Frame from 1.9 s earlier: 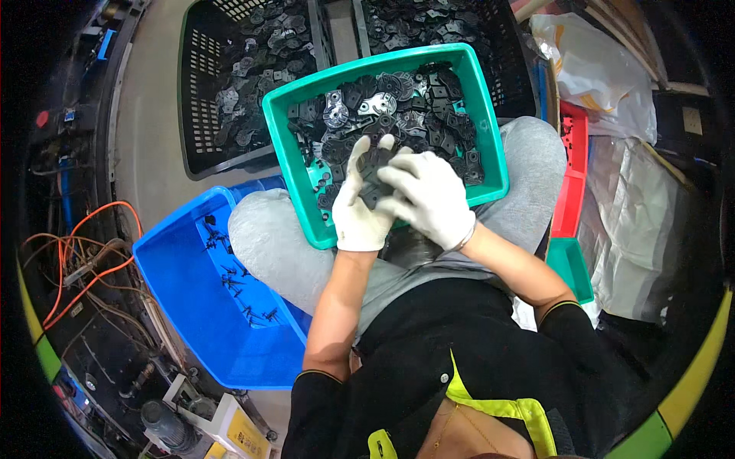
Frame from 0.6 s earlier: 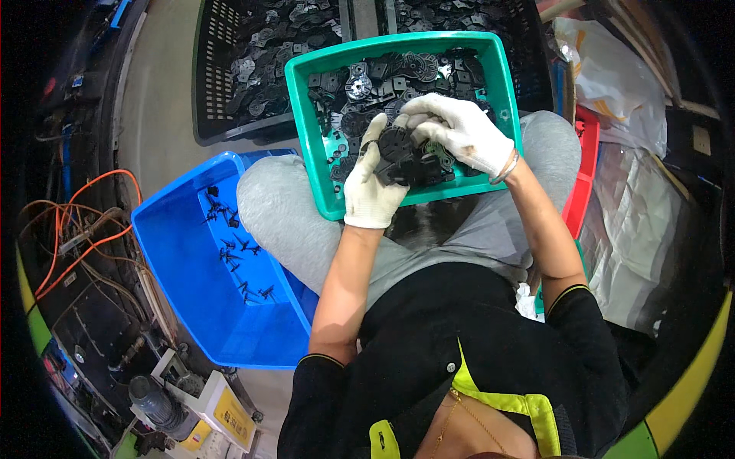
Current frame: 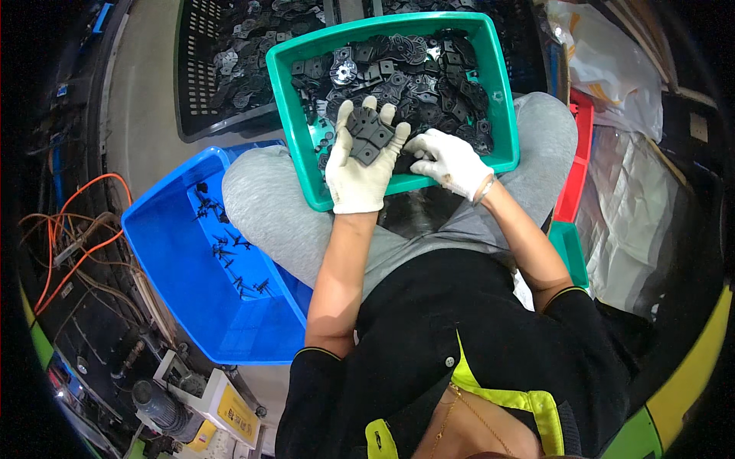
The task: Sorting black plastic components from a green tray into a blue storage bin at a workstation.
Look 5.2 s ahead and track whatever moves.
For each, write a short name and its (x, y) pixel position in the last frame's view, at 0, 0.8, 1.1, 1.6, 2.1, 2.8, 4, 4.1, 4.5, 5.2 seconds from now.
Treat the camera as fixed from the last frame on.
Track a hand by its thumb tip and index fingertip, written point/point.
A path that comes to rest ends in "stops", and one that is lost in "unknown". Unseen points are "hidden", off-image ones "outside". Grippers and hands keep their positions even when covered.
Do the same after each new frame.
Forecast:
black plastic component: (363, 147) (359, 148) (361, 149) (365, 148) (368, 148) (366, 150) (365, 160) stops
stack of black plastic components: (369, 127) (362, 126) (365, 127) (354, 133) (370, 125) stops
black plastic component: hidden (418, 120) (418, 118) (352, 135) hidden hidden hidden hidden hidden hidden
black plastic component: hidden hidden hidden hidden hidden (400, 87) (372, 123) hidden hidden hidden
right hand: (413, 168)/(411, 149) (432, 137)/(425, 119) (433, 135)/(432, 118) (364, 165)/(370, 138) (365, 67)/(342, 57) (411, 96)/(403, 90) (389, 143)/(391, 102) (390, 138)/(392, 104) (380, 148)/(389, 98) (386, 146)/(396, 100)

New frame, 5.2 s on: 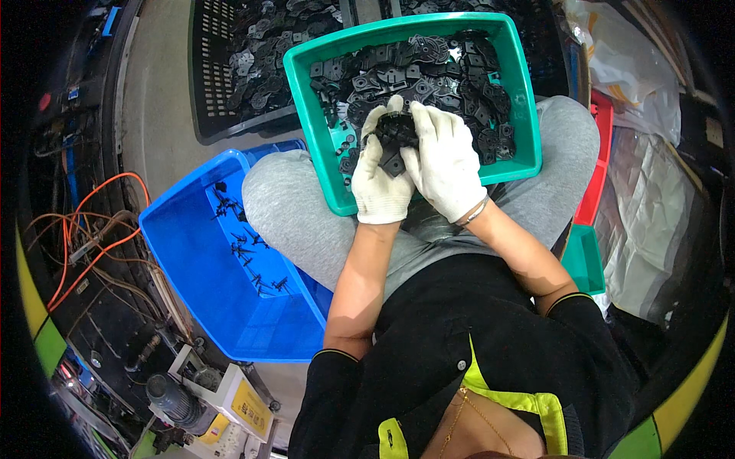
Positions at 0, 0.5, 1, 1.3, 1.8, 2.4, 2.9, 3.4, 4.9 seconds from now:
black plastic component: (392, 164) (394, 158) (387, 154) (385, 149) (385, 150) (402, 152) (395, 147) stops
black plastic component: hidden hidden hidden hidden (418, 64) (404, 146) (400, 139) (394, 139) (400, 138)
black plastic component: hidden hidden hidden hidden hidden (374, 65) (425, 58) (427, 136) (395, 134)
left hand: (371, 142)/(381, 107) (374, 142)/(385, 106) (363, 136)/(380, 110) (340, 133)/(383, 104) (342, 134)/(388, 106) (401, 137)/(403, 113) (394, 136)/(390, 108) (412, 145)/(394, 117) (354, 132)/(388, 110)
right hand: (408, 150)/(418, 104) (408, 142)/(418, 112) (503, 7)/(495, 12) (398, 55)/(419, 50) (432, 62)/(434, 56) (379, 73)/(383, 56) (423, 88)/(425, 65) (428, 156)/(432, 132) (405, 54)/(424, 40)

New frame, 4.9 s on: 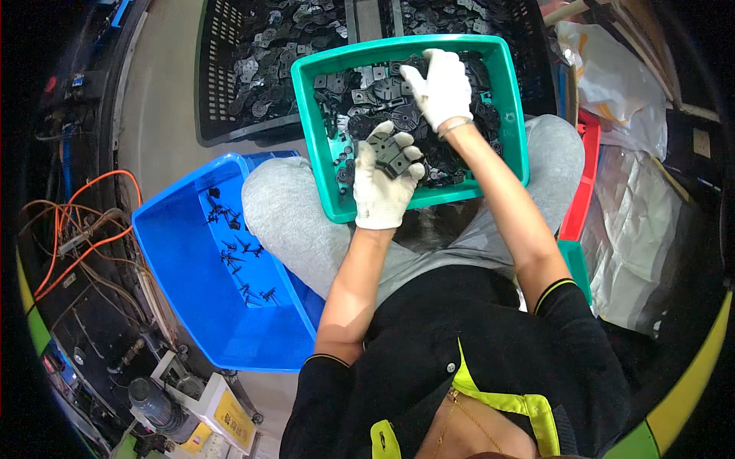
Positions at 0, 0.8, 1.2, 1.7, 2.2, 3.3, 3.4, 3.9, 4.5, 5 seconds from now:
black plastic component: (390, 156) (300, 57) hidden hidden hidden hidden hidden hidden hidden hidden
black plastic component: hidden (444, 106) (405, 150) (396, 151) (402, 156) (400, 146) (396, 150) (400, 152) (286, 76) hidden
black plastic component: hidden hidden hidden (430, 75) (426, 129) (436, 127) (429, 134) (427, 141) hidden hidden
left hand: (350, 144)/(383, 125) (281, 48)/(300, 42) (408, 155)/(400, 123) (355, 138)/(394, 127) (372, 140)/(396, 121) (404, 157)/(391, 131) (404, 161)/(388, 135) (403, 163)/(387, 138) (274, 80)/(286, 64) (314, 88)/(330, 78)
right hand: (400, 73)/(419, 59) (442, 110)/(437, 104) (412, 142)/(407, 135) (417, 82)/(429, 67) (432, 144)/(435, 119) (436, 144)/(446, 123) (430, 151)/(440, 130) (432, 157)/(433, 136) (503, 15)/(486, 14) (415, 75)/(421, 66)

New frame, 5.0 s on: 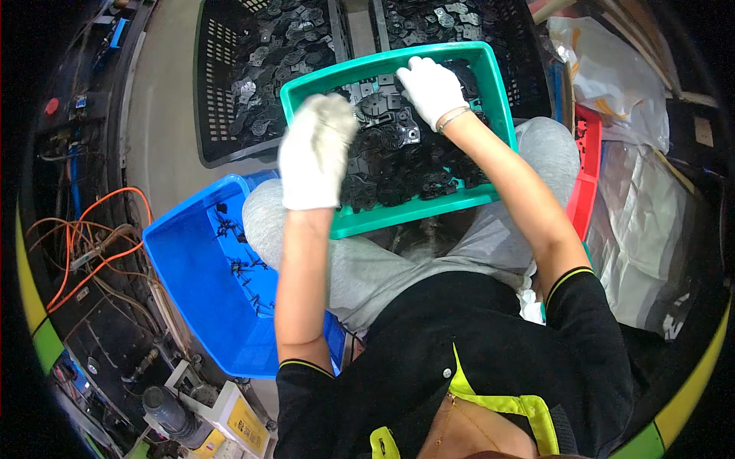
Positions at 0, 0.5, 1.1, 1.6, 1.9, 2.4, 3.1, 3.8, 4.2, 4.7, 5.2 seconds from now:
black plastic component: hidden hidden (399, 126) (375, 162) (374, 161) (371, 176) (371, 174) (370, 180) (358, 182) (360, 193) (360, 189)
stack of black plastic components: hidden hidden hidden (407, 140) (395, 149) (365, 158) (367, 159) (375, 165) (373, 167) (376, 168) (375, 161)
left hand: (303, 111)/(318, 100) (363, 156)/(383, 145) (370, 152)/(372, 135) (376, 160)/(375, 143) (369, 157)/(369, 141) (363, 164)/(362, 147) (348, 161)/(365, 145) (333, 167)/(364, 142) (369, 177)/(362, 144) (373, 187)/(359, 148) (367, 180)/(350, 144)
right hand: (405, 88)/(411, 77) (398, 115)/(392, 105) (415, 136)/(425, 126) (424, 151)/(422, 142) (413, 164)/(412, 154) (384, 121)/(385, 111) (405, 161)/(400, 144) (389, 187)/(399, 169) (387, 194)/(390, 169) (413, 154)/(415, 127) (431, 130)/(424, 128)

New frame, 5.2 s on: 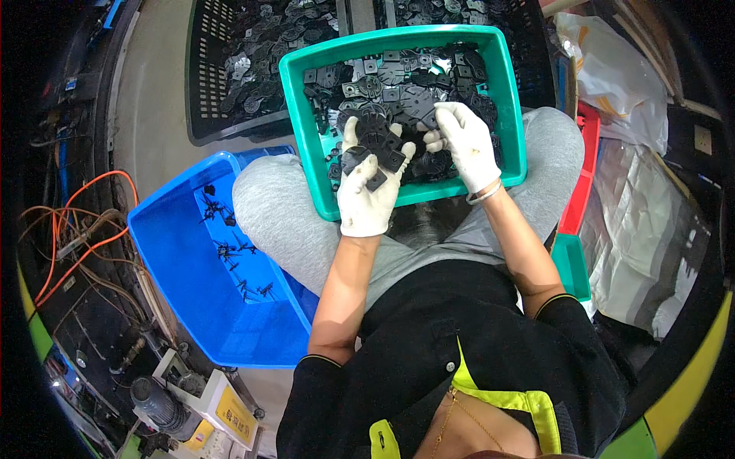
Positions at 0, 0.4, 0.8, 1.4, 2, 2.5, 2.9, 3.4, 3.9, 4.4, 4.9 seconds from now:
black plastic component: (363, 168) (369, 173) (365, 172) (364, 173) (355, 175) (360, 172) (357, 176) (359, 175) (370, 174) (327, 143) hidden
stack of black plastic components: (380, 139) (378, 142) (380, 146) (376, 140) (374, 146) (378, 143) (377, 147) (383, 146) (399, 147) (430, 140) (401, 141)
black plastic component: (419, 109) (382, 146) hidden hidden hidden hidden hidden hidden hidden hidden hidden
black plastic component: hidden hidden hidden hidden hidden (422, 120) (381, 146) hidden hidden hidden hidden
left hand: (372, 158)/(353, 120) (346, 156)/(355, 116) (354, 152)/(353, 119) (350, 155)/(350, 120) (333, 160)/(345, 127) (340, 157)/(350, 124) (339, 161)/(347, 124) (352, 164)/(354, 120) (372, 173)/(377, 117) (304, 116)/(310, 102) (329, 116)/(377, 101)
right hand: (439, 111)/(430, 109) (405, 156)/(403, 147) (410, 76)/(395, 63) (394, 129)/(398, 105) (403, 120)/(408, 97) (432, 118)/(434, 104) (392, 148)/(408, 135) (381, 171)/(402, 122) (390, 162)/(411, 122) (416, 145)/(440, 116) (387, 152)/(414, 110)

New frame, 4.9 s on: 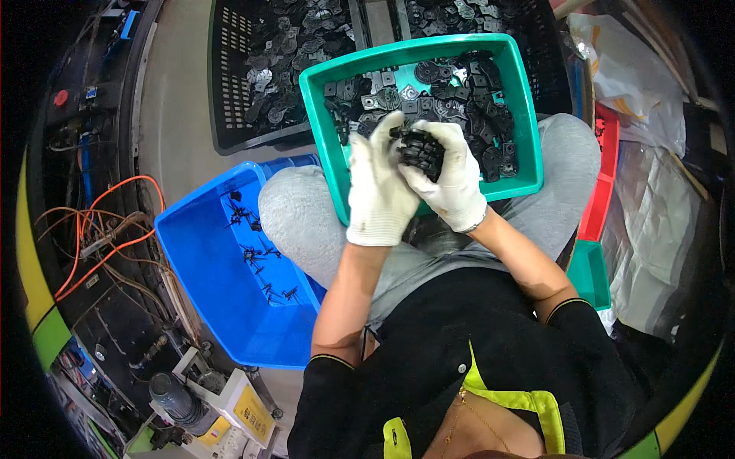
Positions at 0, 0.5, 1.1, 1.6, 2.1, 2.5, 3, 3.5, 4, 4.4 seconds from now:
stack of black plastic components: (419, 153) (413, 158) (413, 154) (412, 153) (422, 142) (516, 19) hidden hidden hidden hidden
black plastic component: hidden hidden hidden hidden hidden hidden hidden (423, 103) (419, 130) (411, 157)
left hand: (350, 130)/(396, 114) (370, 134)/(404, 121) (376, 138)/(404, 119) (379, 141)/(403, 121) (378, 145)/(408, 124) (342, 145)/(367, 125) (345, 148)/(361, 132) (357, 145)/(372, 132) (381, 143)/(392, 125) (390, 142)/(401, 128)
right hand: (408, 163)/(431, 123) (409, 170)/(427, 131) (409, 169)/(427, 126) (409, 167)/(423, 125) (420, 157)/(432, 123) (533, 6)/(506, 11) (443, 110)/(429, 103) (432, 106)/(428, 98) (433, 145)/(425, 138) (454, 98)/(455, 85)

